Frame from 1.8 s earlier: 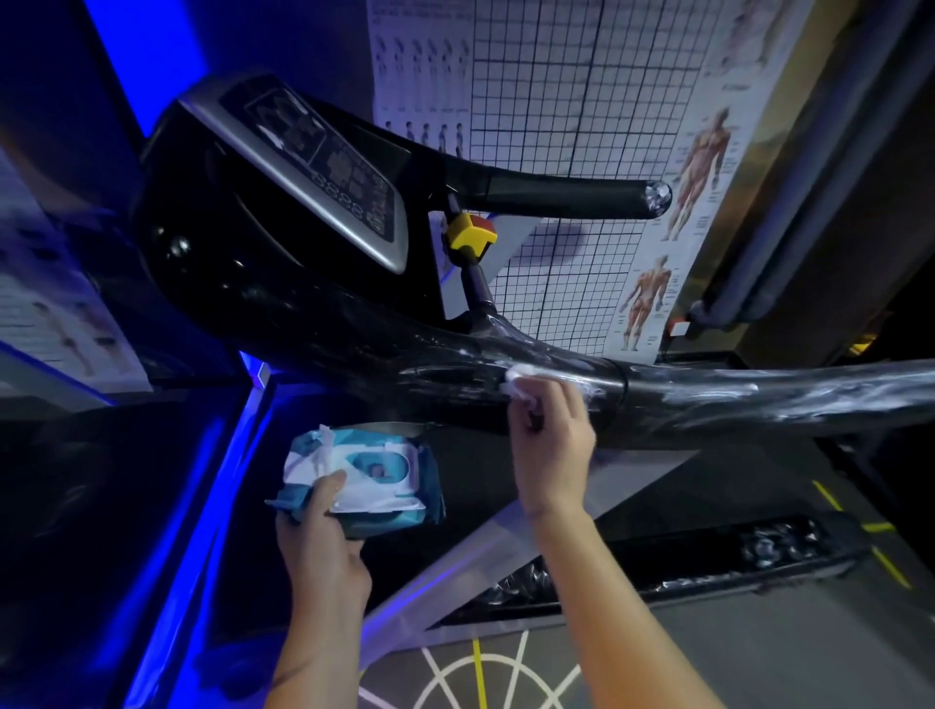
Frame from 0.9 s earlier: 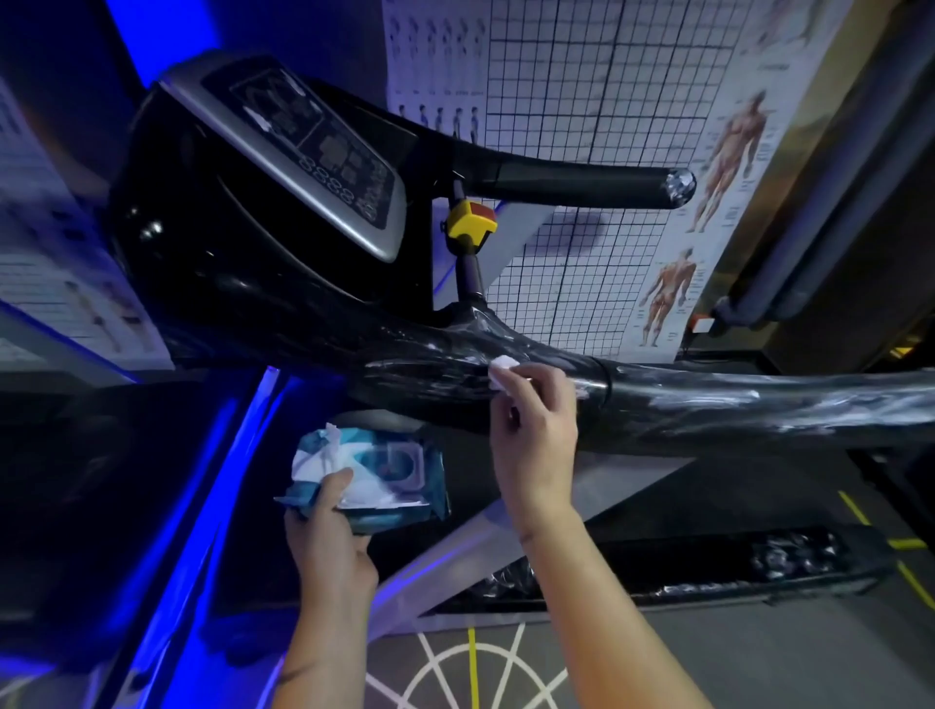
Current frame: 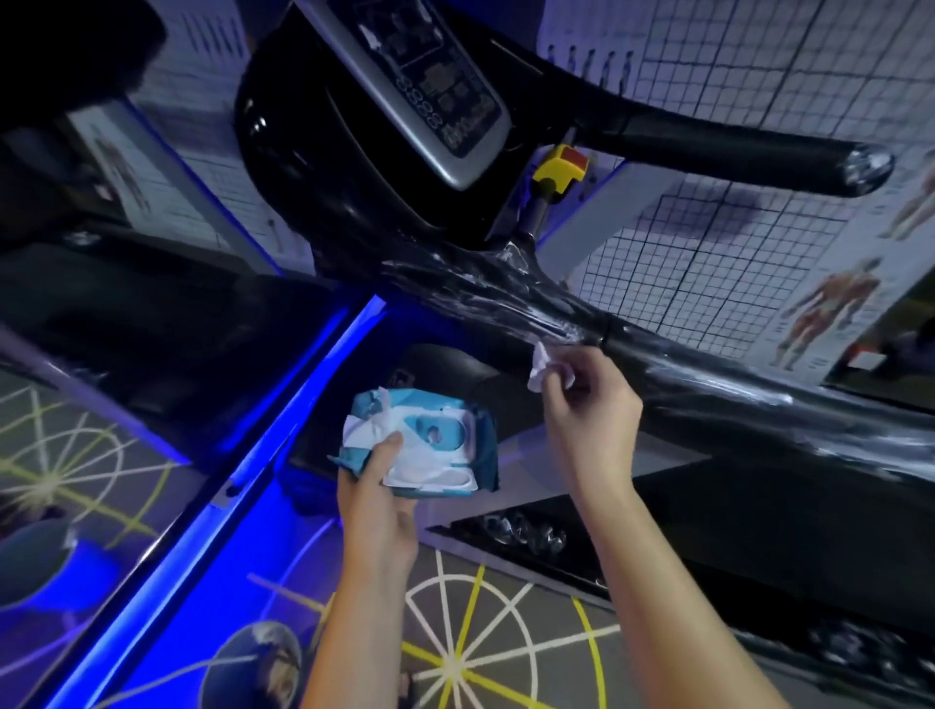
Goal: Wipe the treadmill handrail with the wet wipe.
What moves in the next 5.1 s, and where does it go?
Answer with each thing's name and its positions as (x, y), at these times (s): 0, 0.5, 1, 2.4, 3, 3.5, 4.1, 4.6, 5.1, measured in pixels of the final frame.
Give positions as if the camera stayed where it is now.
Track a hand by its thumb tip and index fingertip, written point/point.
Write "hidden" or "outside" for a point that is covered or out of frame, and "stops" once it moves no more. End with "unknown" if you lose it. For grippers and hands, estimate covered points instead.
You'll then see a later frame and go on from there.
teal wet wipe pack: (419, 441) (361, 373) (354, 383) (357, 383) (329, 374) (333, 379) (331, 384) (253, 420) (291, 407)
white wet wipe: (549, 367) (407, 282) (349, 282) (530, 338) (441, 309) (290, 218) (274, 225) (366, 470) (279, 517)
white wet wipe: (394, 444) (343, 376) (335, 369) (339, 374) (310, 366) (322, 369) (319, 376) (233, 405) (278, 405)
left hand: (405, 440)/(379, 417) (345, 362)/(346, 340) (336, 364)/(343, 349) (346, 368)/(343, 346) (318, 361)/(317, 341) (316, 363)/(317, 347) (313, 365)/(311, 356) (241, 404)/(218, 404) (281, 397)/(271, 384)
right hand: (558, 374)/(551, 365) (464, 321)/(455, 304) (426, 314)/(422, 307) (566, 375)/(571, 354) (487, 344)/(493, 329) (367, 255)/(374, 246) (358, 263)/(360, 255) (386, 484)/(389, 480) (333, 392)/(335, 388)

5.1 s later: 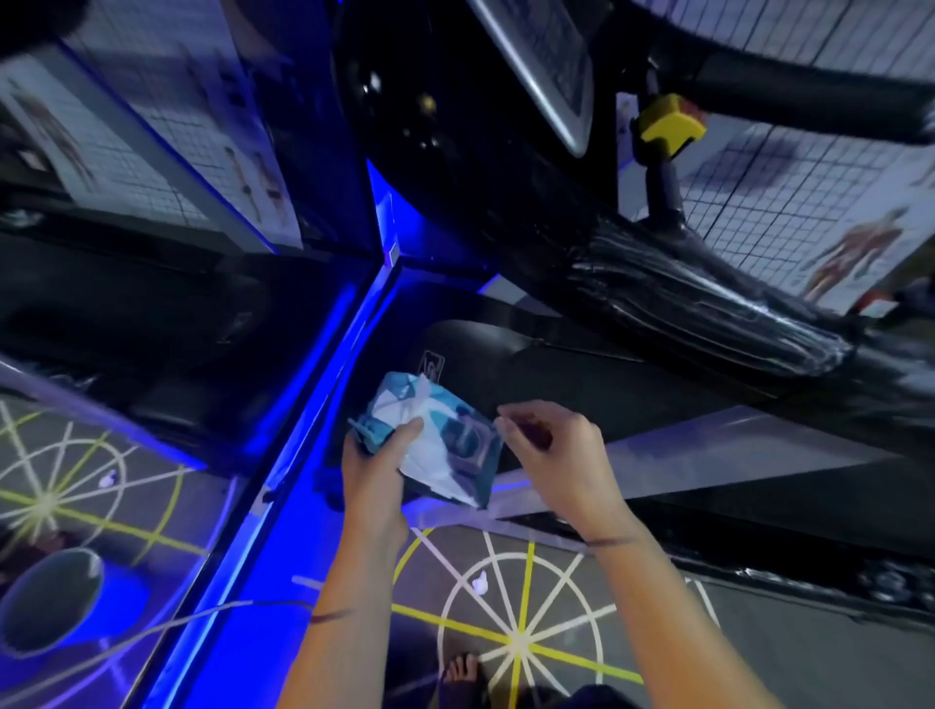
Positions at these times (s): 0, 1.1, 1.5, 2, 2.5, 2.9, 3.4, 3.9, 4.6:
teal wet wipe pack: (431, 437) (467, 413) (439, 407) (400, 406) (422, 392) (410, 393) (429, 393) (421, 404) (458, 400)
white wet wipe: (415, 436) (584, 348) (634, 103) (424, 120) (437, 117) (544, 212) (546, 227) (559, 232) (750, 314)
left hand: (423, 429)/(395, 409) (449, 384)/(445, 367) (425, 372)/(411, 361) (386, 372)/(371, 359) (409, 363)/(403, 355) (413, 354)/(383, 349) (427, 359)/(405, 347) (416, 368)/(390, 353) (454, 366)/(429, 353)
right hand: (503, 423)/(500, 416) (639, 319)/(602, 329) (601, 177)/(589, 125) (389, 195)/(391, 137) (417, 167)/(438, 78) (488, 229)/(557, 173) (485, 259)/(539, 194) (475, 262)/(550, 203) (671, 310)/(761, 283)

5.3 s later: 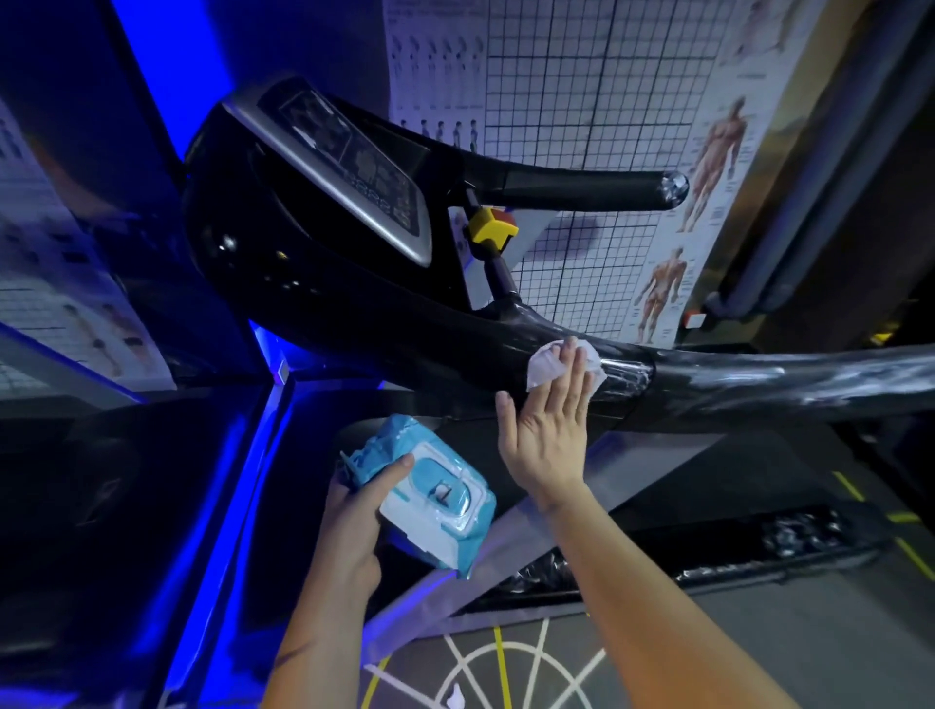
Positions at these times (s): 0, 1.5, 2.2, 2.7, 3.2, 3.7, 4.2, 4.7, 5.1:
teal wet wipe pack: (421, 493) (476, 498) (397, 189) (433, 195) (441, 206) (449, 216) stops
white wet wipe: (565, 367) (630, 425) (475, 308) (510, 322) (600, 337) (558, 352) (646, 343) (611, 318) (630, 345)
left hand: (413, 464)/(389, 448) (474, 464)/(456, 452) (385, 152)/(344, 161) (431, 165)/(391, 157) (442, 185)/(407, 169) (451, 186)/(413, 175) stops
right hand: (507, 391)/(562, 354) (636, 440)/(624, 412) (464, 328)/(456, 306) (519, 338)/(510, 323) (609, 351)/(598, 339) (563, 362)/(551, 342) (664, 353)/(649, 326) (627, 342)/(602, 321) (653, 358)/(624, 338)

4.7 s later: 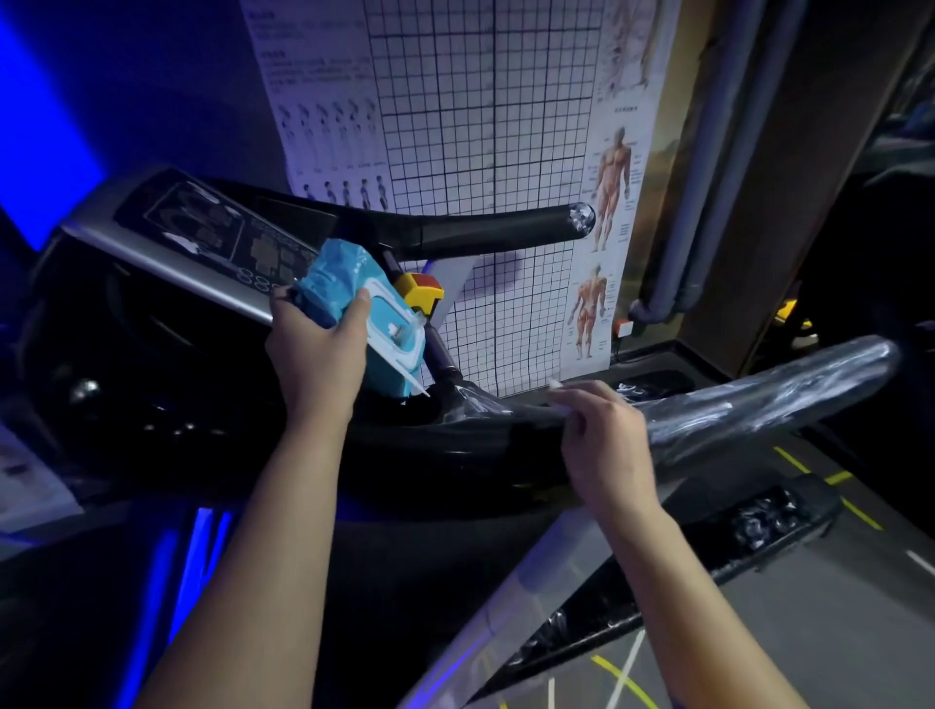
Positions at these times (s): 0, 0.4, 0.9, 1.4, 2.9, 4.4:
teal wet wipe pack: (362, 317) (363, 318) (384, 306) (517, 353) (597, 607) (634, 624)
white wet wipe: (560, 395) (586, 420) (676, 503) (659, 458) (685, 455) (709, 440)
left hand: (360, 286)/(316, 282) (364, 288)/(319, 280) (385, 275)/(326, 269) (506, 338)/(456, 326) (586, 634)/(535, 614) (624, 626)/(575, 640)
right hand: (582, 418)/(551, 399) (611, 430)/(578, 413) (695, 496)/(677, 471) (664, 467)/(668, 453) (685, 459)/(681, 447) (716, 444)/(715, 437)

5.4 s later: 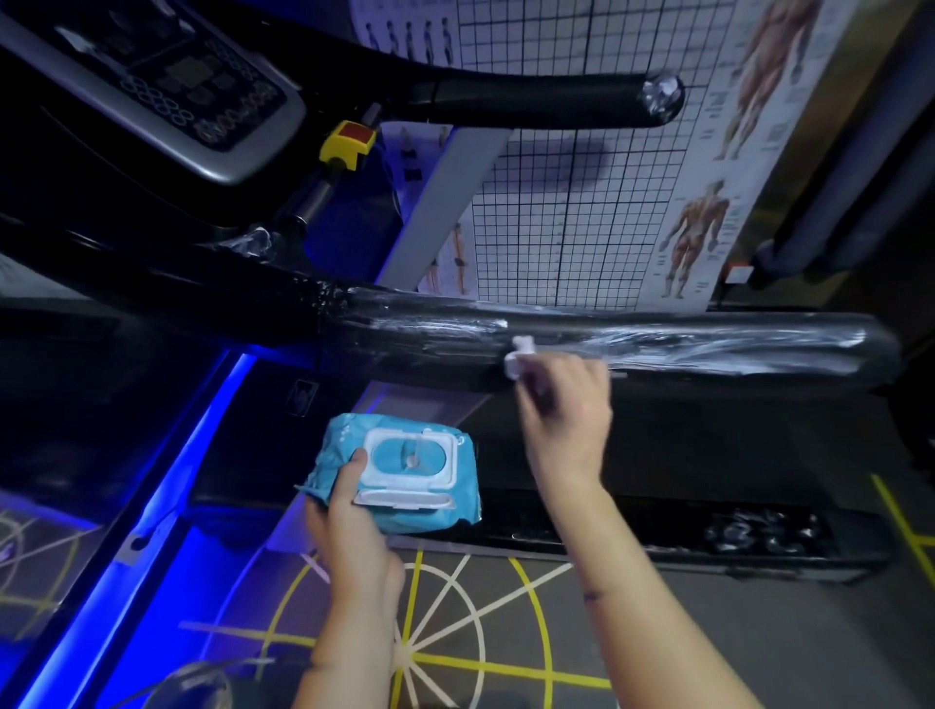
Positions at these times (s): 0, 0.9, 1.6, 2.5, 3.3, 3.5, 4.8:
teal wet wipe pack: (394, 469) (456, 471) (294, 575) (213, 598) (330, 512) (333, 519) (287, 517)
white wet wipe: (520, 358) (618, 352) (516, 513) hidden hidden hidden hidden
left hand: (366, 456)/(343, 446) (430, 449)/(393, 437) (253, 554)/(238, 569) (178, 588)/(150, 588) (325, 486)/(290, 476) (321, 492)/(294, 482) (251, 503)/(228, 509)
right hand: (526, 373)/(523, 370) (621, 374)/(626, 353) (517, 519)/(517, 524) (282, 529)/(275, 522) (372, 513)/(375, 505) (369, 515)/(373, 508) (423, 444)/(382, 464)

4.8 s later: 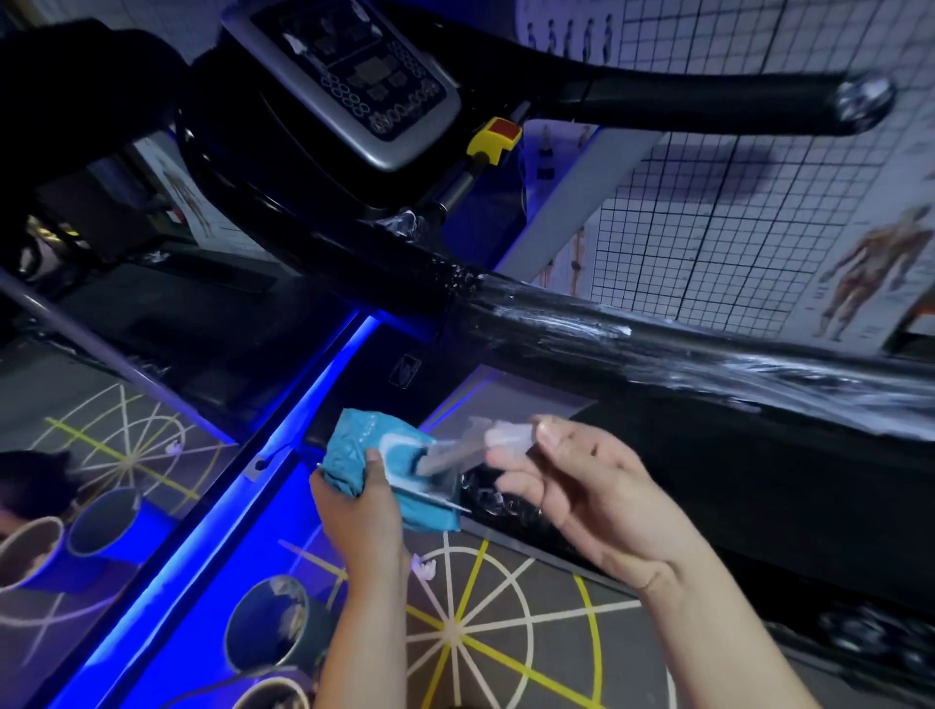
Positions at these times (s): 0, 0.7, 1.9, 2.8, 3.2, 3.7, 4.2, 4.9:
teal wet wipe pack: (392, 469) (366, 477) (307, 356) (318, 388) (348, 400) (370, 408) (385, 409) (407, 411)
white wet wipe: (479, 443) (440, 505) (451, 344) (511, 356) (478, 348) (507, 359) (566, 379) (598, 383)
left hand: (366, 449)/(347, 450) (343, 456)/(322, 452) (269, 339)/(255, 325) (312, 360)/(304, 342) (341, 372)/(335, 355) (360, 379)/(358, 365) (372, 381)/(364, 366) (395, 385)/(381, 373)
right hand: (532, 429)/(494, 438) (460, 525)/(497, 537) (482, 316)/(466, 320) (526, 356)/(543, 340) (482, 368)/(492, 329) (505, 353)/(521, 349) (571, 372)/(581, 372) (613, 388)/(620, 374)

